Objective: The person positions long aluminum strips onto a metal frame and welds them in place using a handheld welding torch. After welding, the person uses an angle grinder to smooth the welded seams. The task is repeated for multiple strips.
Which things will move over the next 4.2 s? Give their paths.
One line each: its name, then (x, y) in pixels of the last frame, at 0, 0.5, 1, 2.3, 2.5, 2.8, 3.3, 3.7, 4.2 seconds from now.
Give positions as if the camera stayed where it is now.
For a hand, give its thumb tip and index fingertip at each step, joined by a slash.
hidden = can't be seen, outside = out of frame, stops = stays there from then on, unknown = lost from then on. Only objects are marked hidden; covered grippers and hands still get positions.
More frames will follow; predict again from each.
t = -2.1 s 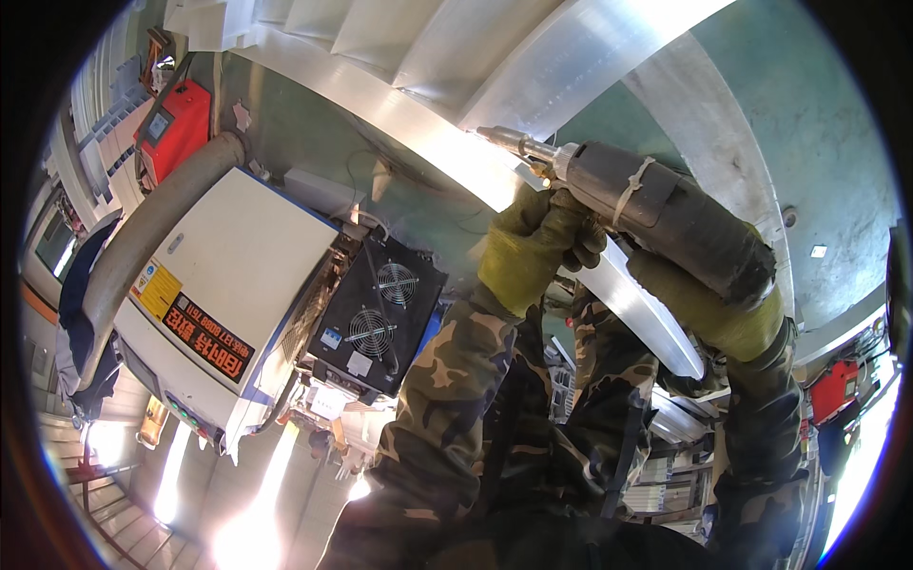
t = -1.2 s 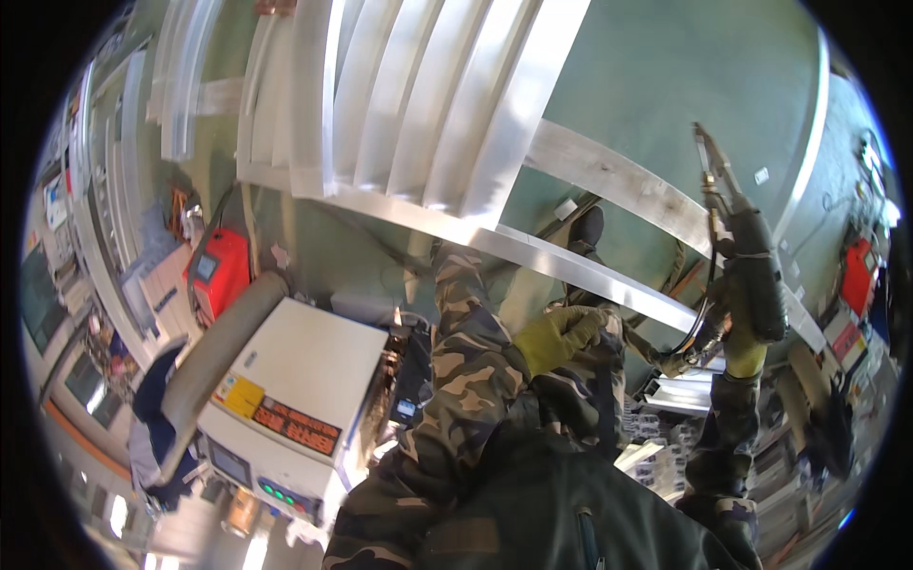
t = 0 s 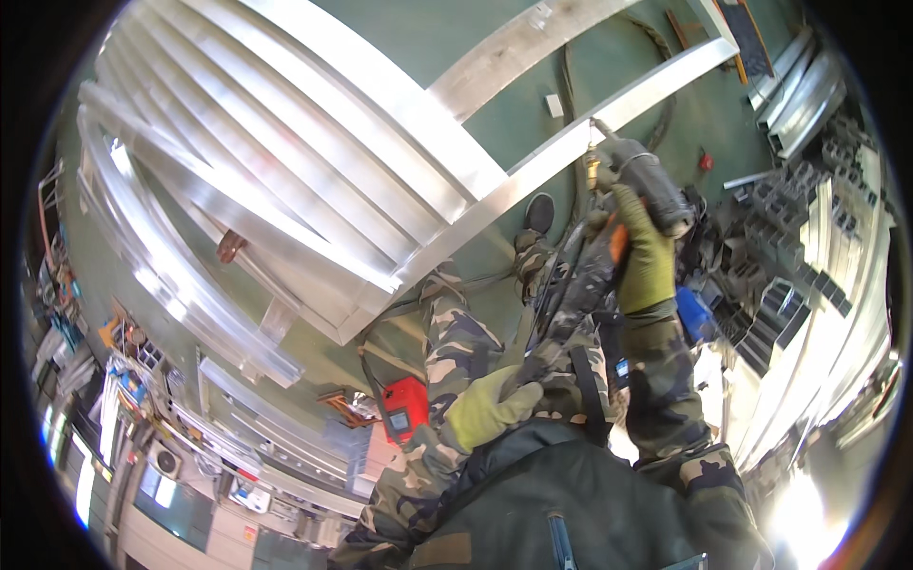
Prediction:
handheld welding torch: (645, 185) (500, 266) (433, 272) (403, 251) (400, 251) (397, 252) (393, 256) stops
left hand: (536, 388)/(537, 382) (434, 403)/(430, 389) (386, 380)/(393, 388) (357, 358)/(381, 364) (358, 355)/(379, 359) (358, 354)/(379, 363) (353, 361)/(371, 365) (364, 368)/(372, 360) (365, 368)/(375, 362)
right hand: (621, 189)/(612, 180) (459, 272)/(471, 262) (399, 287)/(455, 254) (382, 277)/(452, 242) stops

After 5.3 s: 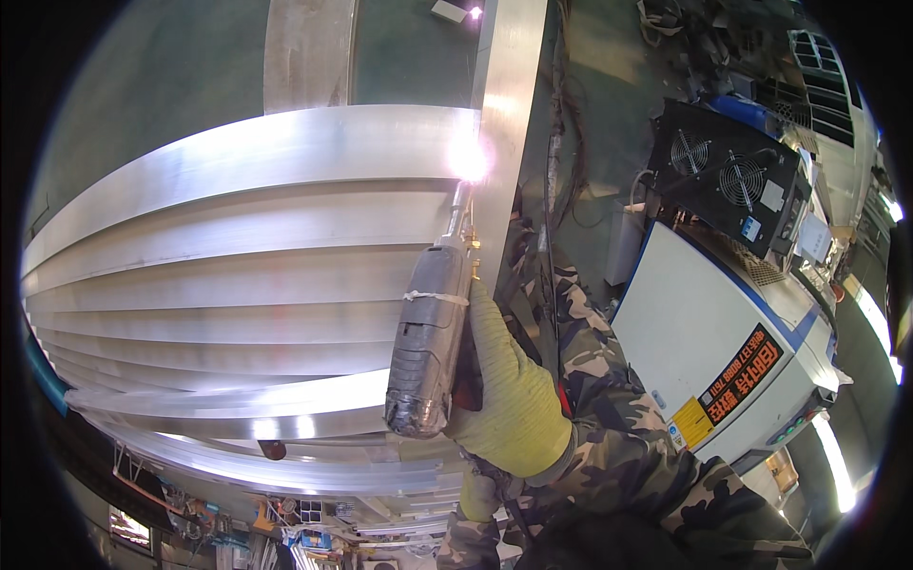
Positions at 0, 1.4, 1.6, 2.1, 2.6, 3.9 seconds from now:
handheld welding torch: (431, 331) (480, 338) (613, 326) hidden hidden outside
left hand: (487, 453)/(494, 434) (531, 465)/(534, 449) (599, 481)/(596, 454) (770, 414)/(758, 369) unknown
right hand: (433, 402)/(484, 275) (470, 421)/(517, 293) (559, 399)/(597, 303) (799, 431)/(817, 272) unknown

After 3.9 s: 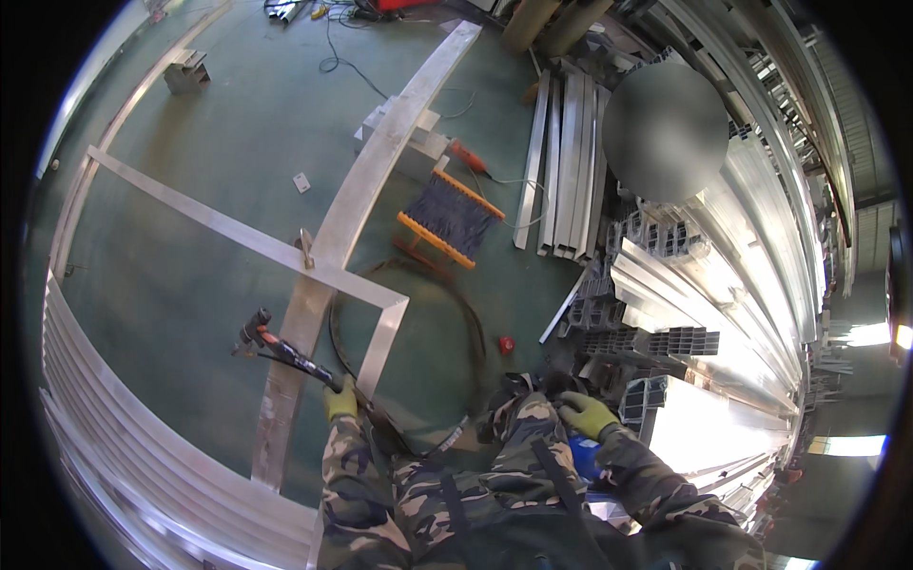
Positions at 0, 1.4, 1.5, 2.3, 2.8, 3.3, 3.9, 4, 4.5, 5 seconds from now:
orange angle grinder: (465, 155) (500, 172) (511, 176) (305, 533) (281, 556) (282, 519) (298, 525) stops
left hand: (350, 375)/(340, 380) (347, 406)/(332, 425) (348, 396)/(328, 419) (381, 491)/(351, 466) (338, 517)/(319, 505) (342, 478)/(334, 462) (319, 474)/(325, 474) stops
right hand: (563, 410)/(563, 396) (493, 176)/(497, 176) (512, 178)/(512, 181) (372, 463)/(370, 450) (285, 505)/(298, 498) (275, 490)/(289, 483) (317, 506)/(304, 492) stops

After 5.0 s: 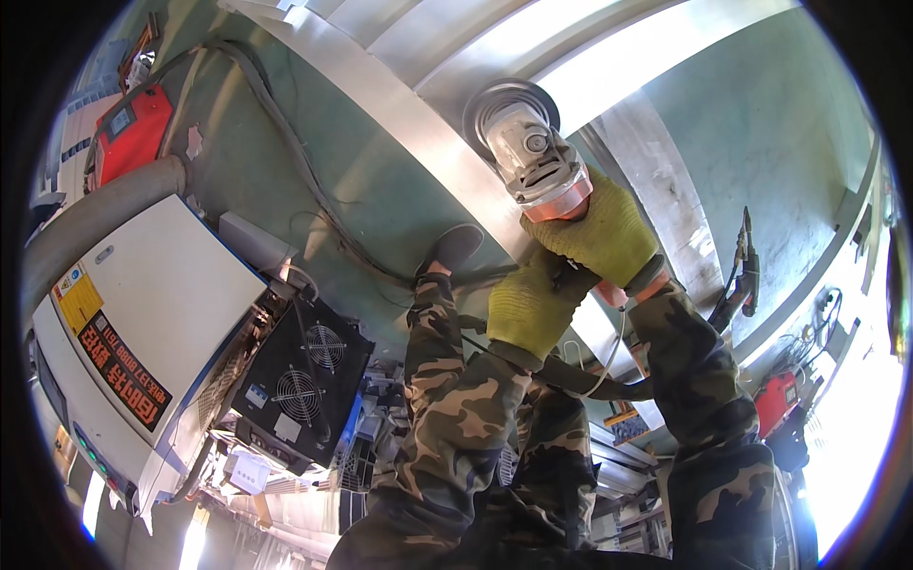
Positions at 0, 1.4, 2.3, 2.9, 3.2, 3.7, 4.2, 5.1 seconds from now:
orange angle grinder: (553, 199) (565, 205) (569, 197) (675, 301) (697, 401) (620, 502) (552, 516) (528, 431)
left hand: (596, 269)/(567, 252) (601, 277)/(569, 263) (603, 277)/(574, 260) (578, 418)/(586, 340) (571, 472)/(608, 409) (533, 550)/(570, 482) (516, 541)/(542, 500) (474, 411)/(465, 390)
right hand: (530, 220)/(547, 178) (544, 225)/(557, 183) (547, 220)/(561, 175) (682, 287)/(665, 276) (712, 394)/(696, 372) (633, 501)/(624, 479) (554, 520)/(541, 501) (522, 429)/(519, 434)

